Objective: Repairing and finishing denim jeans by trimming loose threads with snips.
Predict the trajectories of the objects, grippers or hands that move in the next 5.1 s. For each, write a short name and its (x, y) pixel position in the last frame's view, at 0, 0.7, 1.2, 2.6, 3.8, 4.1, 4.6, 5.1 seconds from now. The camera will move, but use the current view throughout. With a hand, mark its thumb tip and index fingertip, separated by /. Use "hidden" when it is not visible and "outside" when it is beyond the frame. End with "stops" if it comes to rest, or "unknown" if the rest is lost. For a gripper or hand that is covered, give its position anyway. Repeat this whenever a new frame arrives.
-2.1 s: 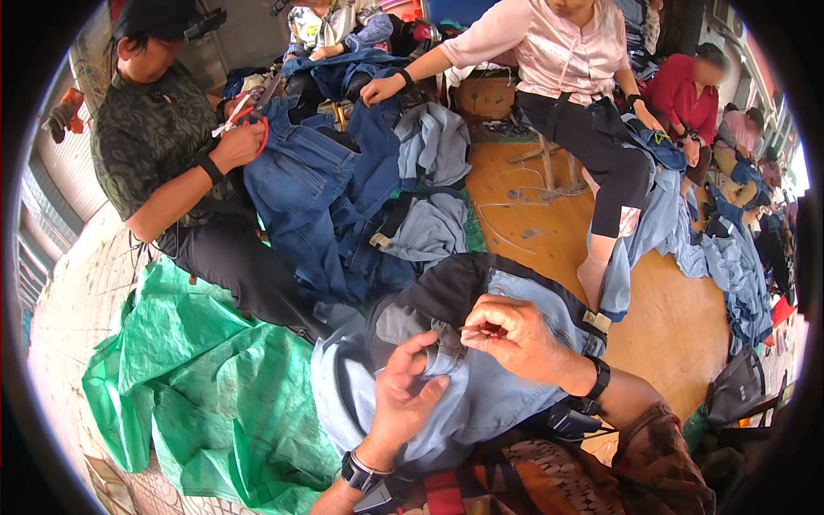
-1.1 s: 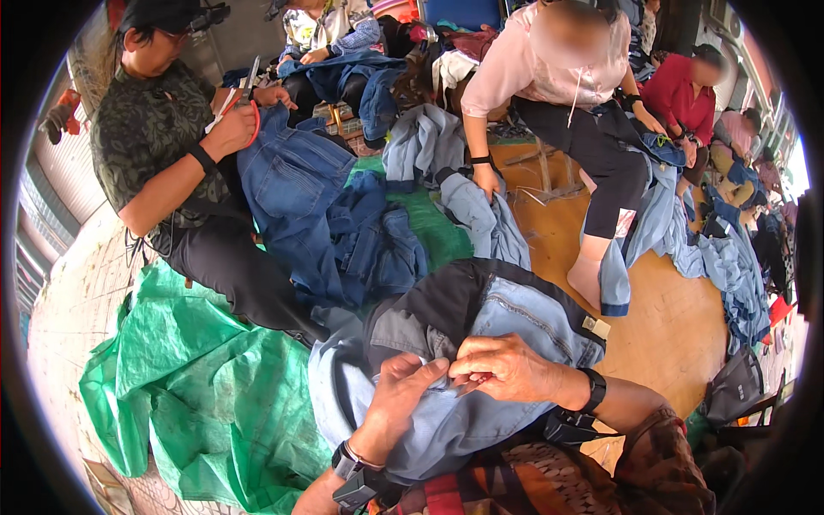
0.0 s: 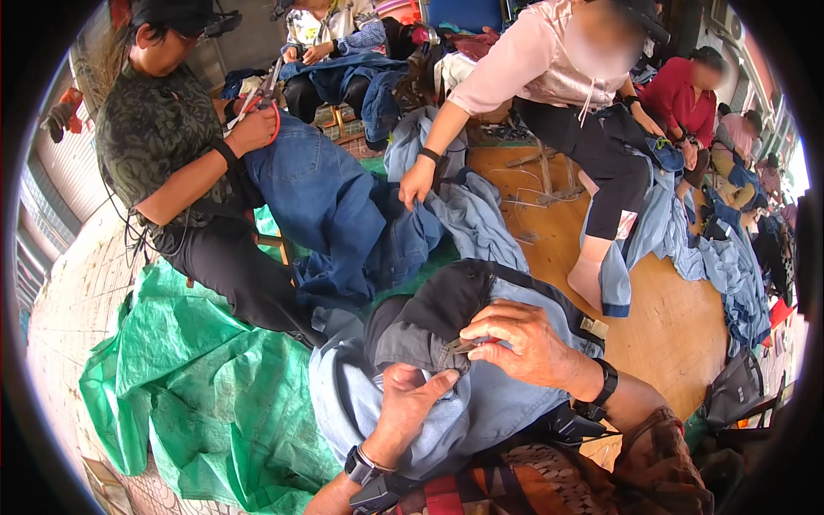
light blue inside-out jeans: (479, 384) (481, 387) (480, 386) (475, 385) (475, 395) (481, 392) (548, 340) (552, 334)
small red thread snips: (474, 344) (458, 339) (478, 338) (474, 332) (468, 358) (484, 359) hidden hidden
left hand: (455, 377)/(453, 358) (453, 370)/(446, 367) (451, 375)/(442, 348) (418, 363)/(419, 369) (427, 365)/(433, 371) (425, 356)/(433, 368) (439, 383)/(450, 378) (450, 375)/(447, 375)
right hand: (475, 353)/(472, 338) (443, 353)/(450, 342) (470, 357)/(466, 331) (464, 349)/(464, 332) (464, 377)/(462, 347) (461, 375)/(460, 354) (459, 399)/(477, 376) (468, 394)/(480, 374)

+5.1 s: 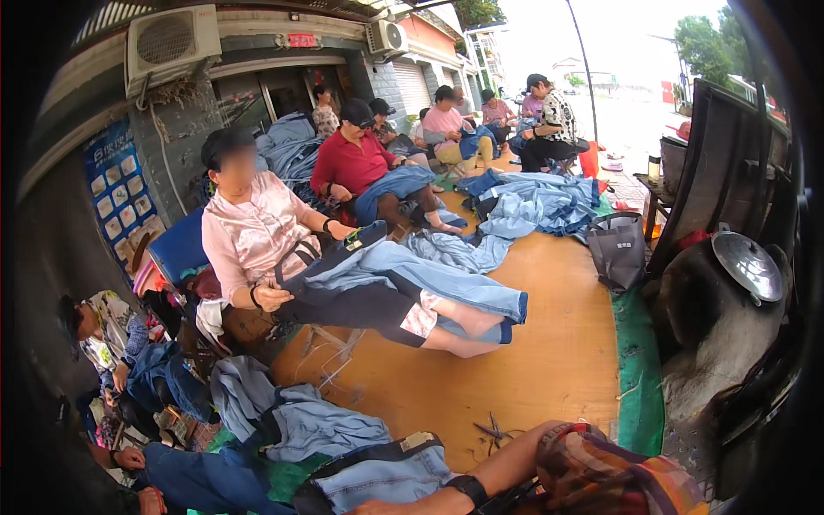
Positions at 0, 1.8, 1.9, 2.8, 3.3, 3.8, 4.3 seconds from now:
light blue inside-out jeans: (380, 480) outside outside outside outside outside outside
small red thread snips: hidden outside outside outside (380, 481) (392, 440) (344, 404)
right hand: outside outside outside outside (379, 497)/(363, 478) (381, 455)/(380, 439) (342, 430)/(332, 413)

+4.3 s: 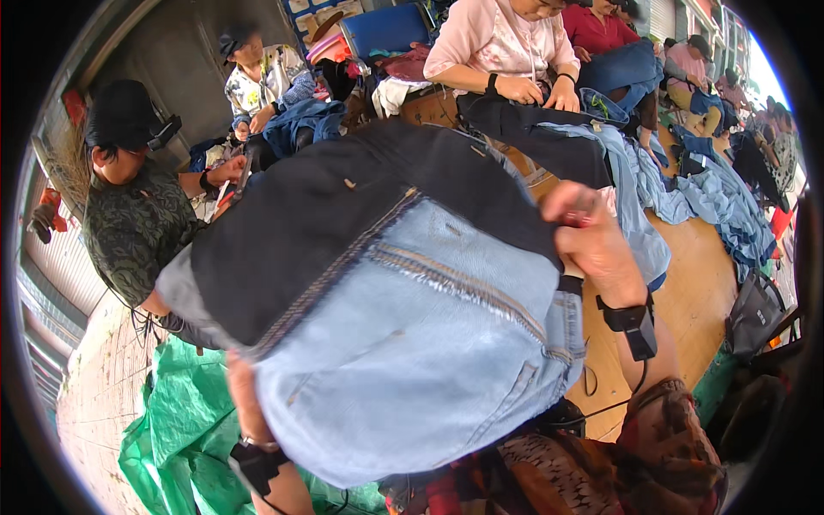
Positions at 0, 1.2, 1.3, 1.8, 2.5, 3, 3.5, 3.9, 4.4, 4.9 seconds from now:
light blue inside-out jeans: (399, 315) (477, 375) (469, 377) (457, 379) (480, 332) (478, 344) (482, 345) (480, 339) (474, 339) (471, 339)
small red thread snips: (575, 216) (591, 305) (598, 310) (524, 396) (487, 297) (466, 247) (469, 247) (471, 250) stops
left hand: (245, 344)/(260, 341) (353, 398)/(358, 404) (354, 400)/(359, 408) (360, 405)/(361, 416) (380, 324)/(372, 332) (382, 335)/(373, 330) (376, 339)/(370, 329) (377, 340)/(370, 328) (370, 338)/(361, 335) (383, 333)/(374, 333)
right hand: (553, 241)/(555, 218) (566, 317)/(570, 298) (573, 317)/(580, 297) (519, 398)/(525, 384) (483, 232)/(491, 229) (466, 249)/(474, 250) stops

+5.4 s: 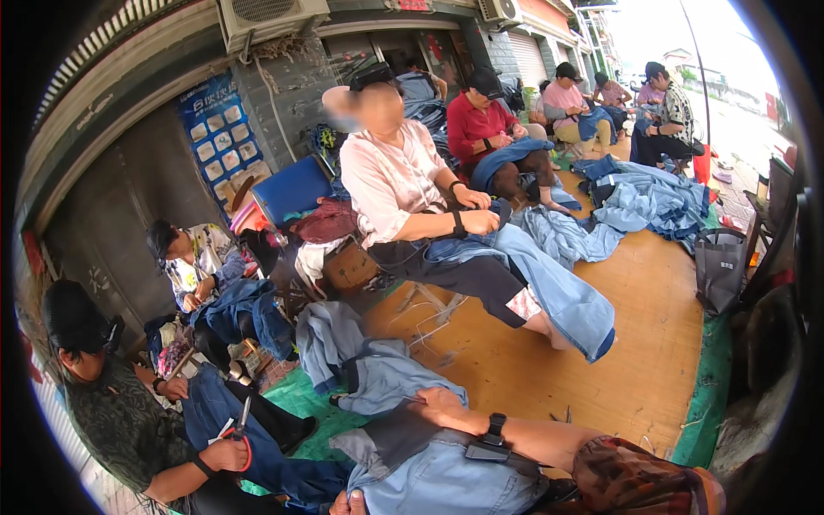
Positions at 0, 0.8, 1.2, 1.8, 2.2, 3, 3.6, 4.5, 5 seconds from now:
small red thread snips: (418, 400) (418, 399) (418, 400) (420, 399) (418, 399) (417, 399) (414, 401) (409, 395) (392, 416)
right hand: (408, 407)/(419, 405) (409, 407)/(420, 404) (410, 407)/(420, 405) (412, 406)/(422, 405) (411, 406)/(422, 406) (412, 407)/(422, 406) (408, 408)/(418, 406) (394, 402)/(396, 414) (385, 418)/(389, 428)

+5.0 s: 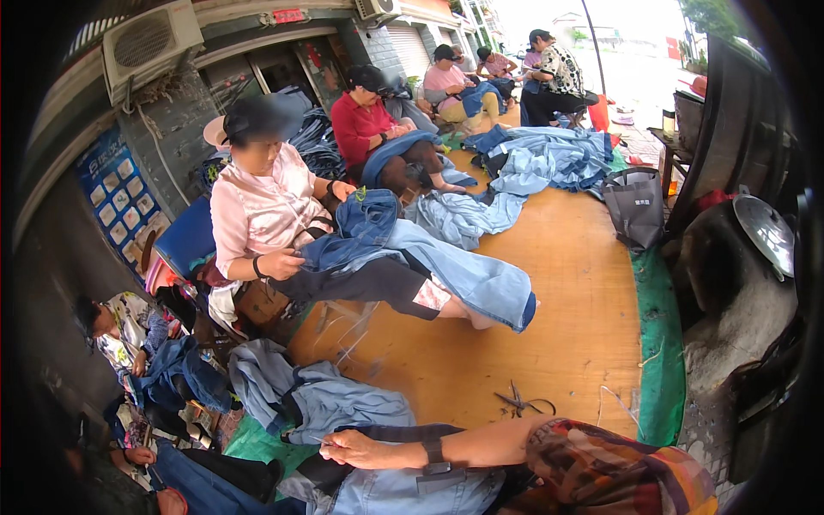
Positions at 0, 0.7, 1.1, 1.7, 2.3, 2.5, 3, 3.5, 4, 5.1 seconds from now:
light blue inside-out jeans: (406, 489) (386, 511) (386, 512) (387, 506) (392, 508) outside outside outside outside outside
small red thread snips: (327, 443) (340, 447) (341, 447) (338, 453) (337, 456) (339, 444) (346, 449) (353, 471) (346, 509) hidden
left hand: outside outside outside outside outside outside outside outside/(335, 509) outside outside
right hand: (321, 447)/(330, 455) (336, 454)/(345, 460) (336, 456)/(347, 460) (339, 461)/(344, 464) (337, 463)/(343, 463) (338, 456)/(345, 457) (338, 460)/(347, 459) (347, 483)/(339, 477) outside/(335, 514) (278, 415)/(274, 405)

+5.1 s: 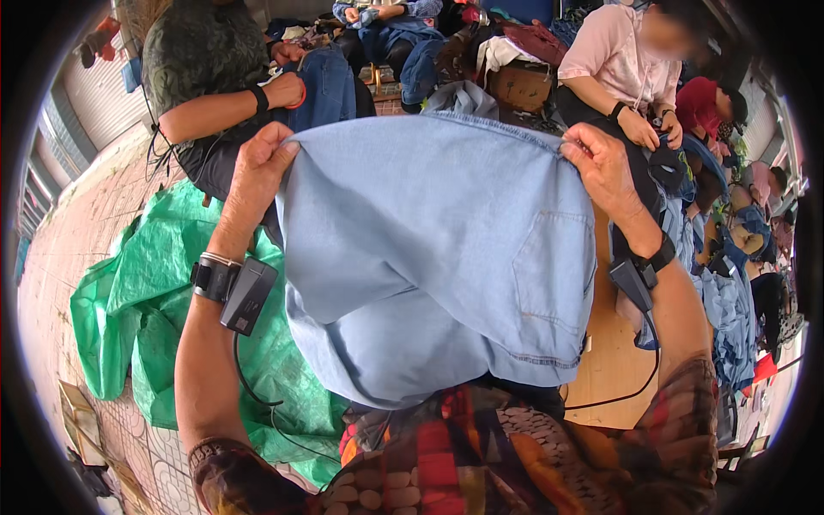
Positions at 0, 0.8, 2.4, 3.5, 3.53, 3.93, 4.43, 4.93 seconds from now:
light blue inside-out jeans: (431, 257) (466, 313) (459, 305) (460, 306) (457, 307) (456, 302) (472, 305) (472, 305)
small red thread snips: hidden (600, 330) (593, 297) (562, 332) (559, 332) (518, 343) (616, 337) (603, 340)
left hand: (293, 142)/(291, 148) (406, 386)/(409, 385) (404, 397)/(424, 386) (492, 343)/(483, 289) (492, 341)/(483, 291) (500, 344)/(501, 301) (464, 318)/(474, 281) (361, 273)/(351, 261)
right hand: (567, 145)/(573, 138) (592, 332)/(595, 327) (572, 295)/(578, 278) (541, 332)/(534, 314) (541, 333)/(534, 316) (514, 338)/(514, 332) (610, 334)/(614, 335) (600, 338)/(609, 328)

